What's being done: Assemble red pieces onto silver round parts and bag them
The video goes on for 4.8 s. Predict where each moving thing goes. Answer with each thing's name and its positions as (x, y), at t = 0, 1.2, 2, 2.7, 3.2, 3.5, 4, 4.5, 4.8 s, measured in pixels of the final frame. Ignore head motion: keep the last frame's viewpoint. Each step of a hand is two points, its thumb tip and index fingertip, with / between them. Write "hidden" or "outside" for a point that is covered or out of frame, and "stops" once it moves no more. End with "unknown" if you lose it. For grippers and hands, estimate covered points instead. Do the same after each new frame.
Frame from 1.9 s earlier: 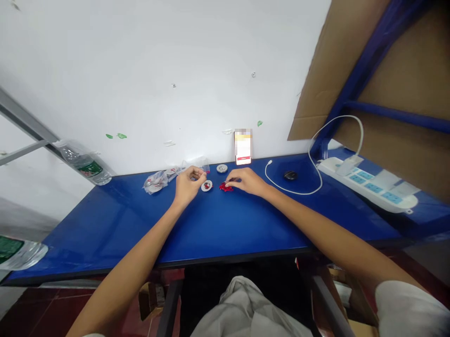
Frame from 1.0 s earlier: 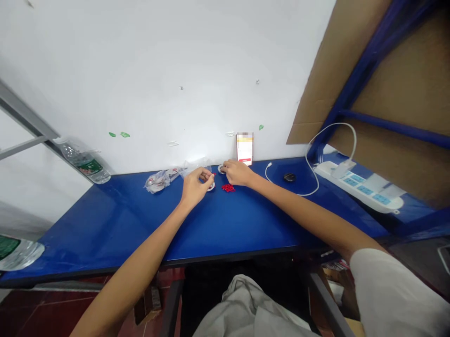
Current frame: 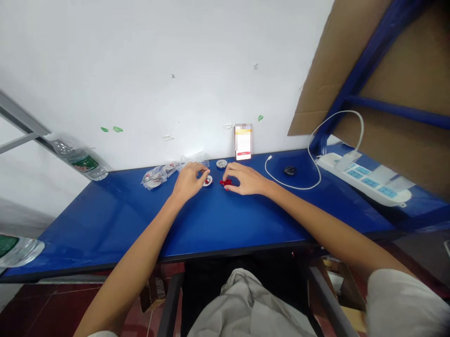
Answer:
silver round part: (207, 181) (220, 177) (230, 166) (227, 158) (221, 160) (220, 162) stops
small red piece: (207, 181) (214, 177) (218, 176) (221, 182) hidden hidden hidden hidden hidden
left hand: (208, 172)/(209, 174) (212, 180)/(210, 180) (216, 181)/(215, 179) (215, 179)/(220, 179) (212, 179)/(216, 178) (212, 179)/(216, 178) (212, 178)/(216, 178) (185, 163)/(188, 161) (161, 176)/(152, 176)
right hand: (227, 187)/(225, 183) (218, 191)/(214, 171) (226, 177)/(229, 162) (224, 166)/(222, 157) (221, 159)/(222, 157) (218, 162)/(219, 159) (223, 170)/(221, 167) (218, 167)/(217, 165) (215, 166)/(212, 158)

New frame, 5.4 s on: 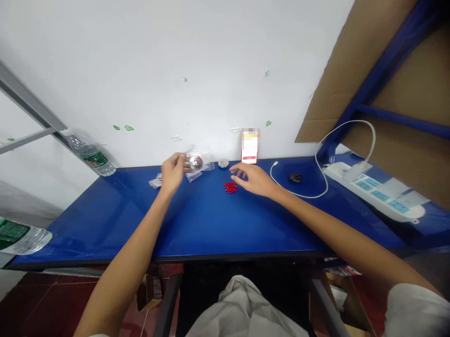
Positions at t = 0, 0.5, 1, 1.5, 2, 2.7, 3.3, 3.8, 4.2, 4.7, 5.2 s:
clear plastic bag: (196, 163) (226, 174) (228, 171) (239, 166) (229, 162) (201, 163) stops
silver round part: (196, 162) (229, 174) (230, 174) (219, 179) (191, 164) (207, 172) (220, 178) (223, 174) (222, 178) (230, 168) (223, 164)
silver round part: hidden (217, 176) (218, 180) (219, 182) (213, 180) (205, 175) (215, 182) (211, 185) stops
left hand: (184, 154)/(189, 159) (215, 171)/(222, 172) (223, 175)/(232, 177) (223, 175)/(226, 176) (195, 162)/(197, 161) (205, 171)/(213, 170) (219, 175)/(221, 177) (212, 178)/(210, 175) (224, 179)/(222, 178) (201, 167)/(200, 169) (206, 170)/(206, 172)
right hand: (233, 178)/(229, 172) (232, 175)/(234, 172) (235, 165)/(232, 165) (251, 153)/(247, 152) (233, 158)/(237, 158) (217, 173)/(214, 166) (223, 186)/(220, 173) (224, 183)/(220, 166) (223, 187)/(217, 171) (229, 177)/(228, 164) (228, 164)/(223, 165)

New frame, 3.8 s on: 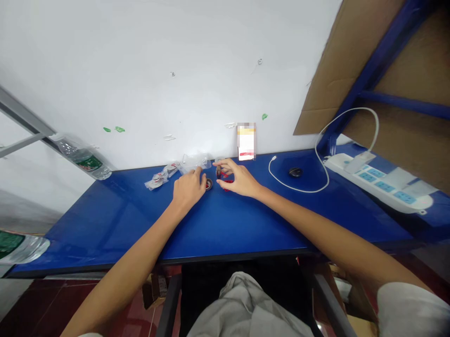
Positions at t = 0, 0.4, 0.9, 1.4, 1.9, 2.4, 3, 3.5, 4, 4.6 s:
silver round part: (219, 172) (217, 177) (226, 165) (219, 162) stops
silver round part: (207, 184) (207, 185) (206, 185) (206, 185) (206, 185) (209, 184) (210, 166) (216, 172) (217, 177) (231, 162)
small red piece: hidden hidden hidden (204, 169) (214, 174) hidden hidden hidden hidden hidden
small red piece: hidden hidden (207, 186) (207, 186) hidden hidden (214, 169) (215, 174) (215, 179) hidden
left hand: (208, 177)/(205, 174) (219, 178)/(218, 177) (196, 166)/(195, 168) (201, 169)/(201, 171) (212, 176)/(212, 177) (209, 182)/(210, 181) (211, 168)/(216, 170) (215, 172)/(221, 173) (218, 180)/(217, 181) (222, 182)/(221, 172)
right hand: (220, 182)/(215, 164) (219, 186)/(212, 170) (225, 175)/(224, 161) (225, 161)/(220, 162) (237, 168)/(219, 166) (233, 183)/(221, 182) (221, 178)/(216, 174) (222, 177)/(218, 171) (221, 186)/(213, 171) (228, 172)/(229, 157)

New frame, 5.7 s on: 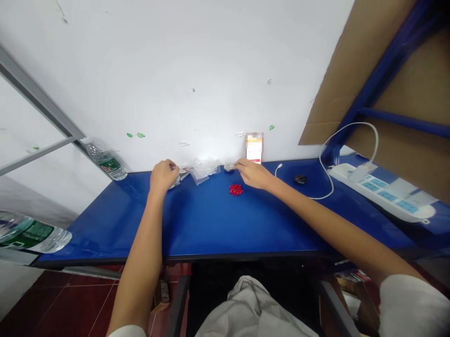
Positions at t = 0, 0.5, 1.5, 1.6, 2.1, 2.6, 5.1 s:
clear plastic bag: (171, 181) (170, 181) (229, 182) (228, 179) (231, 167) (196, 155) (204, 167)
silver round part: hidden hidden (225, 181) (222, 182) (233, 175) (237, 178) hidden
left hand: (177, 168)/(177, 167) (175, 177)/(175, 175) (230, 186)/(230, 178) (223, 176)/(223, 171) (222, 156)/(225, 157) (184, 156)/(184, 150) unknown
right hand: (241, 171)/(232, 170) (253, 169)/(243, 171) (232, 175)/(231, 174) (233, 172)/(231, 177) (229, 178)/(225, 175) (237, 181)/(232, 174) (282, 148)/(278, 172)

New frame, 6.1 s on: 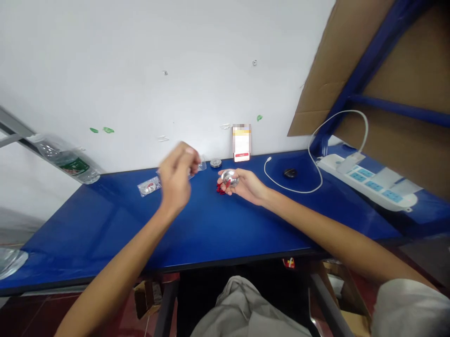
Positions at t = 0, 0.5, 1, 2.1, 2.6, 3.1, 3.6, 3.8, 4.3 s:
silver round part: (229, 177) (226, 176) (224, 175) (216, 175) (213, 178) (211, 176) (209, 174) (201, 171) (205, 174)
silver round part: (231, 181) (229, 179) (227, 177) (238, 175) (234, 177) (235, 177) (240, 170) (236, 177) (236, 178)
small red piece: hidden hidden hidden (220, 173) (218, 175) (224, 178) (224, 172) (222, 182) hidden
right hand: (232, 177)/(222, 174) (217, 173)/(207, 168) (216, 182)/(218, 174) (226, 175)/(220, 175) (224, 178)/(217, 177) (223, 181)/(222, 180) (228, 173)/(227, 172) (226, 179)/(224, 180) (226, 171)/(225, 175)

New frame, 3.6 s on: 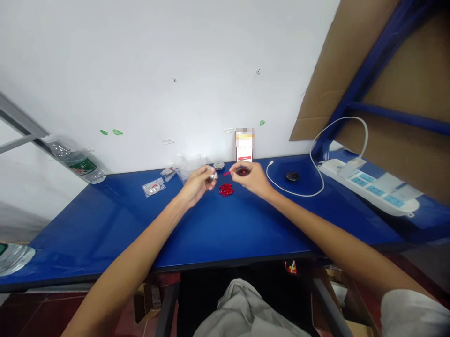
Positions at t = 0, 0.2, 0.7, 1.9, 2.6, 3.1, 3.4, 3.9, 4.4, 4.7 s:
silver round part: (212, 175) (205, 172) (208, 175) (231, 176) (232, 175) (237, 170) (233, 178) (224, 166) (221, 166) (222, 163)
silver round part: (243, 171) (239, 178) (238, 179) (234, 177) (232, 177) (237, 171) (233, 179) (224, 168) (222, 166) (222, 165)
small red piece: (227, 173) (225, 183) hidden hidden hidden hidden hidden hidden hidden hidden
small red piece: hidden hidden hidden (232, 174) (217, 163) hidden hidden hidden hidden hidden
left hand: (217, 170)/(216, 175) (212, 165)/(209, 171) (212, 171)/(213, 171) (228, 177)/(233, 173) (216, 166)/(215, 168) (224, 180)/(223, 179) (231, 184)/(237, 169) (228, 178)/(230, 167) (221, 172)/(222, 166) (221, 172)/(223, 164)
right hand: (231, 175)/(230, 174) (229, 181)/(227, 181) (229, 173)/(228, 177) (230, 180)/(222, 167) (227, 183)/(225, 173) (231, 172)/(231, 167) (229, 177)/(224, 177) (232, 170)/(225, 169) (237, 167)/(232, 168) (237, 171)/(233, 170)

